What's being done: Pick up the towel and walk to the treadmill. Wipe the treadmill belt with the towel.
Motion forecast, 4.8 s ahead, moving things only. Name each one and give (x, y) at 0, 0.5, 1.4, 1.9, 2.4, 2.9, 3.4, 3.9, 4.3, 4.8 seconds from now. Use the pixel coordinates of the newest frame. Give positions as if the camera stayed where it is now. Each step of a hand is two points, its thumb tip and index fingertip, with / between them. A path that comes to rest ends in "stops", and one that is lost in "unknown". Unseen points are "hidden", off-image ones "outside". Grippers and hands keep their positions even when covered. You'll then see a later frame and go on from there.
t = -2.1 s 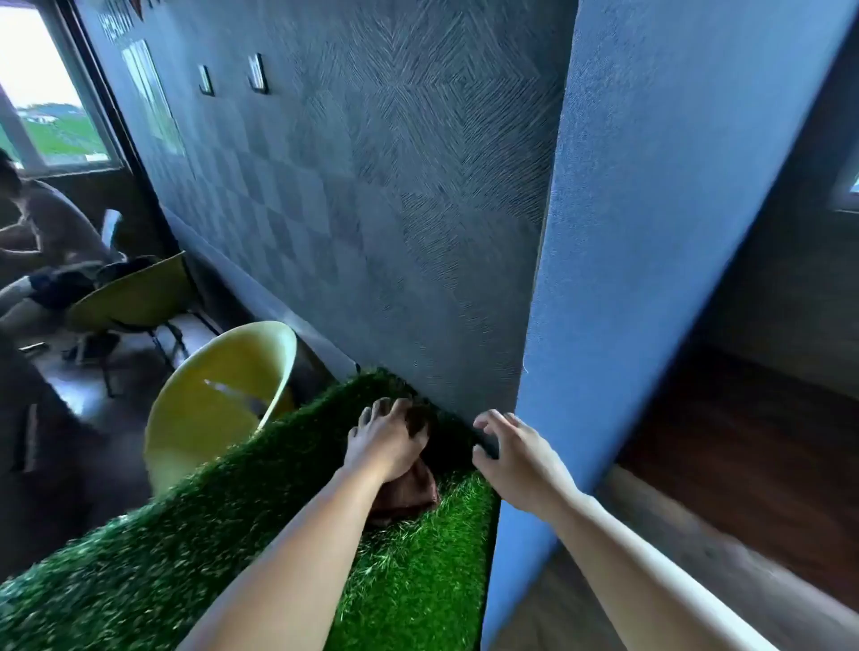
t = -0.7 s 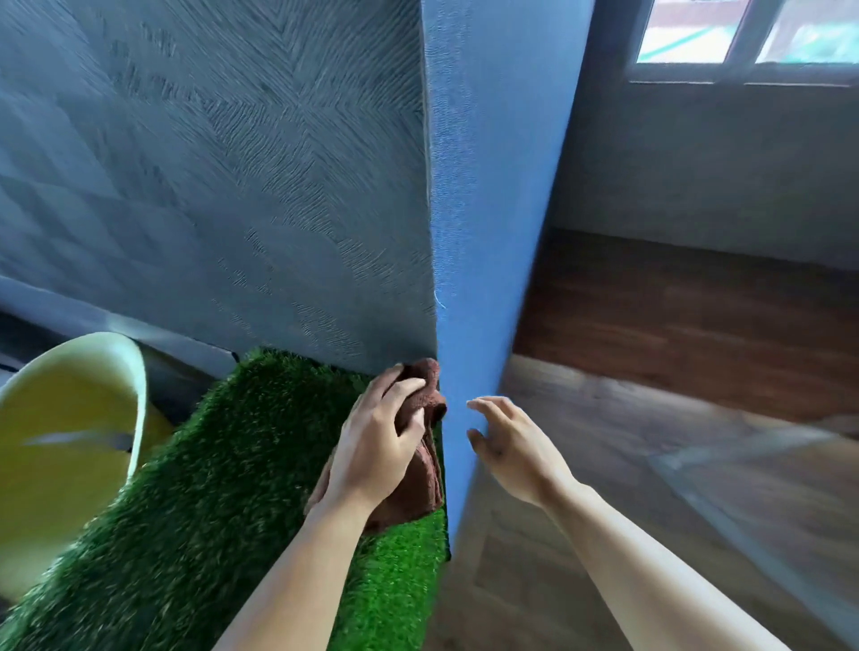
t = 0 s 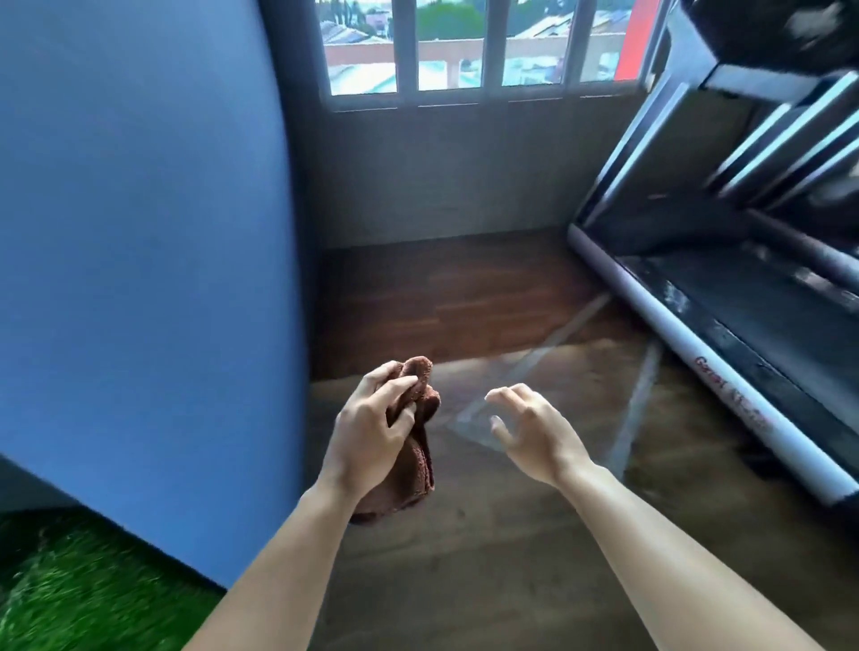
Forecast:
brown towel: (403, 440) (534, 366) (632, 246) (695, 209) (721, 184) (765, 205) (764, 244) (728, 275) (705, 274) (676, 268)
left hand: (412, 409)/(415, 381) (544, 347)/(556, 327) (642, 234)/(655, 226) (705, 200)/(717, 194) (734, 177)/(748, 172) (781, 200)/(795, 198) (779, 240)/(790, 239) (740, 272)/(748, 271) (717, 270)/(725, 268) (688, 264)/(692, 262)
right hand: (494, 420)/(486, 402) (615, 371)/(613, 368) (698, 266)/(697, 270) (754, 228)/(752, 233) (777, 203)/(775, 205) (820, 227)/(817, 230) (808, 261)/(805, 262) (762, 290)/(761, 293) (729, 288)/(730, 291) (713, 290)/(716, 291)

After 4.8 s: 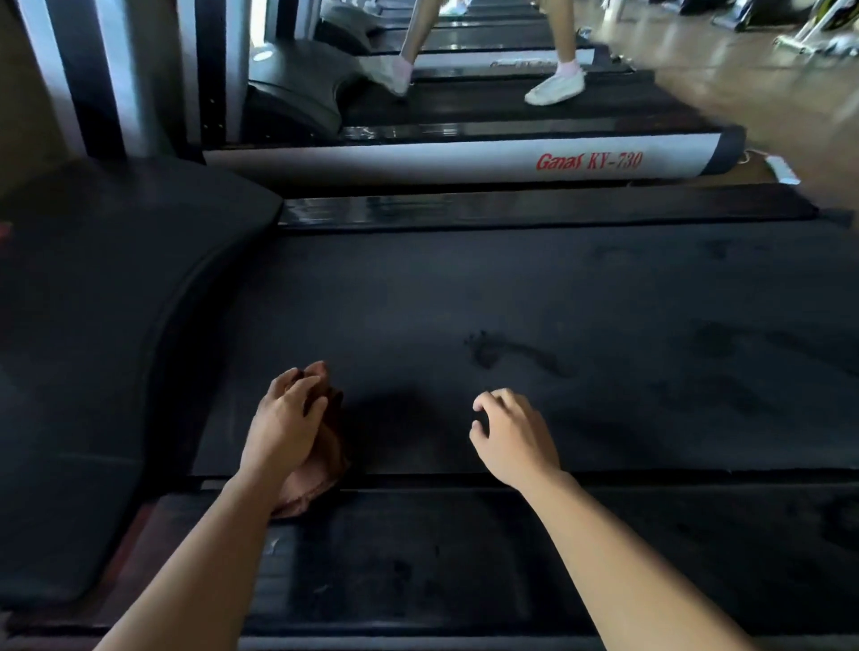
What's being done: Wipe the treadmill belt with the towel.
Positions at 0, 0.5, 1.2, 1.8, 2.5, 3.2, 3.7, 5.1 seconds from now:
brown towel: (311, 443) (267, 383) (297, 392) (407, 347) (289, 294) (275, 346) (342, 357) (394, 364)
left hand: (323, 402)/(317, 381) (296, 373)/(280, 350) (321, 389)/(317, 360) (431, 348)/(432, 320) (312, 285)/(301, 268) (299, 340)/(292, 315) (366, 355)/(365, 324) (419, 353)/(407, 327)
right hand: (477, 425)/(480, 414) (439, 418)/(442, 400) (449, 414)/(457, 390) (450, 415)/(456, 390) (393, 356)/(404, 334) (402, 356)/(407, 339) (400, 355)/(406, 337) (591, 397)/(600, 377)

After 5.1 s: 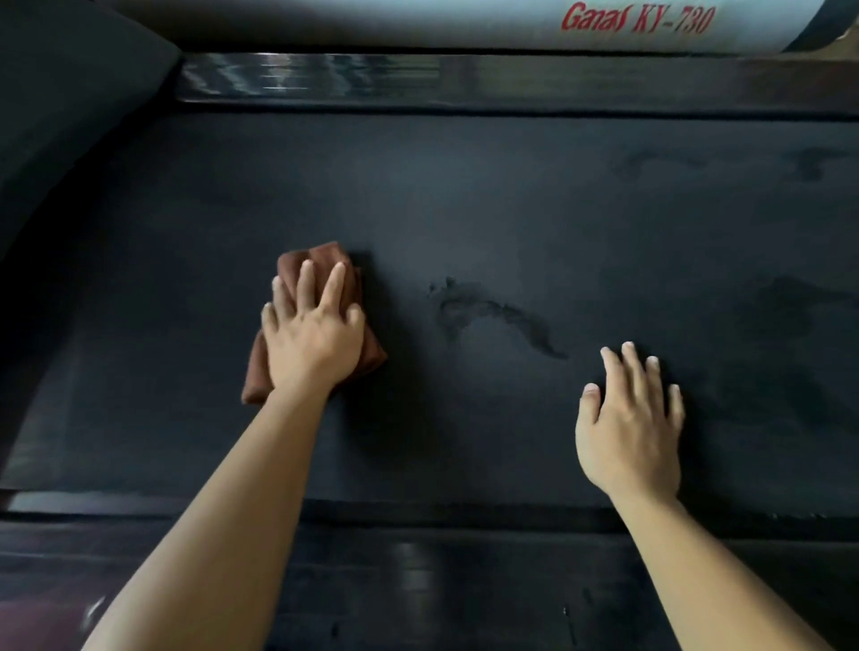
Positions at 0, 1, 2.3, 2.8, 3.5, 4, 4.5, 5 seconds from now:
brown towel: (314, 322) (445, 294) (391, 429) (362, 318) (297, 390) (285, 295) (364, 205) (368, 282)
left hand: (351, 308)/(337, 266) (483, 291)/(479, 251) (433, 431)/(431, 377) (399, 304)/(386, 267) (335, 373)/(325, 328) (314, 276)/(301, 241) (395, 192)/(383, 165) (397, 277)/(400, 238)
right hand: (596, 389)/(614, 356) (601, 389)/(611, 354) (604, 391)/(612, 357) (601, 392)/(613, 358) (602, 391)/(612, 358) (580, 313)/(591, 288) (580, 307)/(590, 279) (581, 306)/(590, 282)

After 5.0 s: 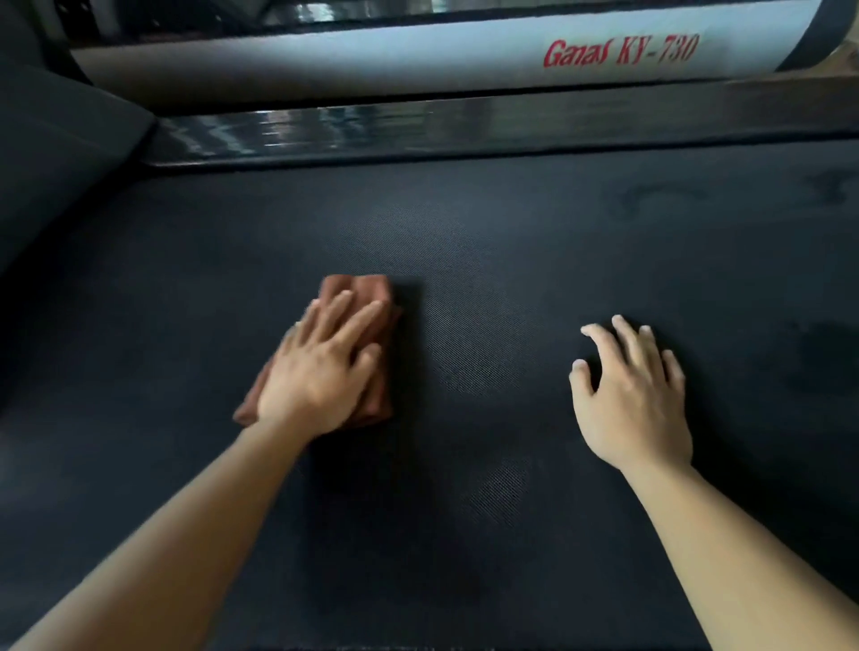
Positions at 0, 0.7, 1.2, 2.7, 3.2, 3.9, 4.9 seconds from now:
brown towel: (338, 353) (425, 311) (300, 259) (477, 273) (355, 326) (376, 398) (422, 466)
left hand: (371, 346)/(374, 300) (463, 311)/(465, 268) (330, 250)/(323, 219) (516, 278)/(518, 238) (397, 318)/(390, 276) (420, 400)/(419, 344) (471, 470)/(473, 402)

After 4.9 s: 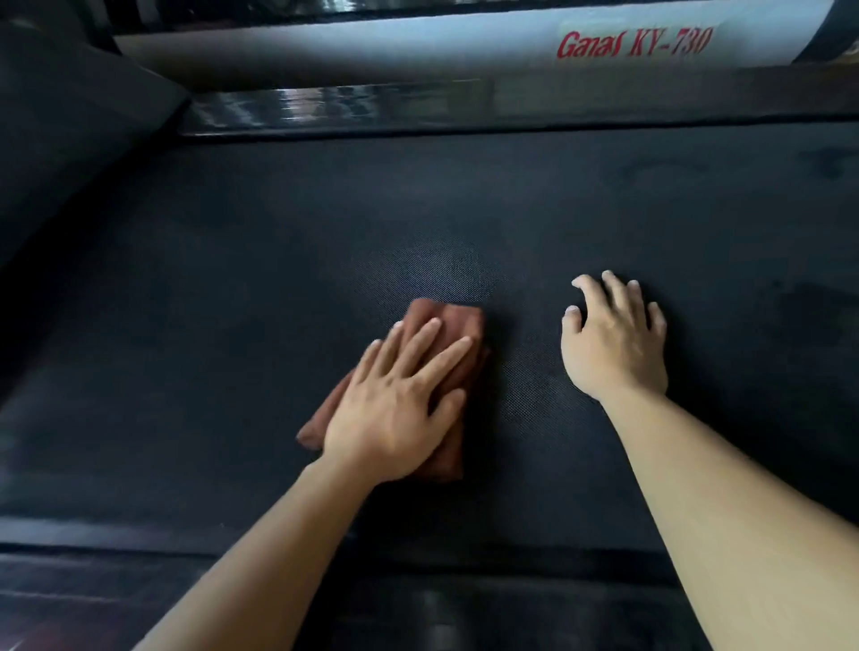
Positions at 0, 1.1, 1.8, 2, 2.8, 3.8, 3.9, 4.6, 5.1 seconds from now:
brown towel: (413, 389) (411, 440) (566, 466) (512, 443) (793, 397) (825, 421) (792, 445) (666, 277) (789, 412)
left hand: (458, 394)/(464, 336) (460, 447)/(466, 381) (635, 485)/(639, 413) (566, 451)/(571, 387) outside/(851, 350) outside outside/(841, 389) (719, 275)/(700, 235) outside/(837, 362)
right hand: (576, 312)/(580, 286) (607, 437)/(628, 392) (784, 482)/(792, 440) (812, 472)/(818, 432) outside outside outside outside outside

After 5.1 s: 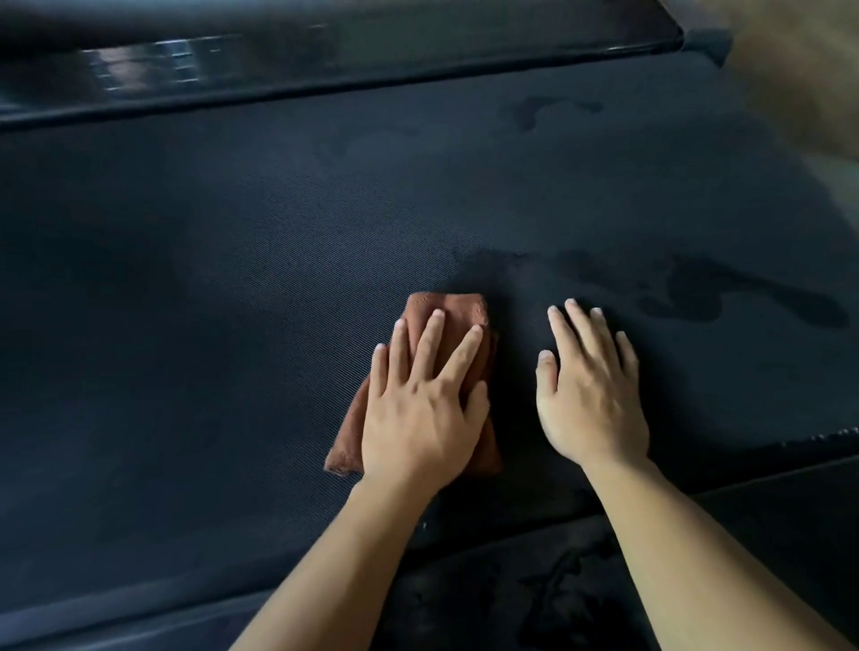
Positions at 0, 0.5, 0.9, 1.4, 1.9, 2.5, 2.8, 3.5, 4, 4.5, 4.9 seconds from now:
brown towel: (427, 387) (472, 240) (445, 392) (459, 271) (319, 322) (373, 373) (280, 297) (268, 381) (198, 283) (259, 188) (288, 271)
left hand: (477, 387)/(470, 330) (512, 244)/(511, 203) (495, 394)/(491, 338) (500, 269)/(496, 226) (360, 312)/(351, 263) (419, 379)/(421, 328) (324, 282)/(312, 242) (318, 370)/(311, 319) (235, 260)/(219, 222) (293, 174)/(281, 144) (325, 271)/(333, 224)
right hand: (549, 355)/(560, 312) (549, 352)/(558, 311) (550, 355)/(560, 310) (550, 355)/(559, 312) (549, 353)/(560, 311) (549, 354)/(559, 312) (549, 353)/(559, 311) (549, 354)/(557, 314) (418, 262)/(426, 237) (424, 237)/(432, 209) (428, 233)/(439, 204)

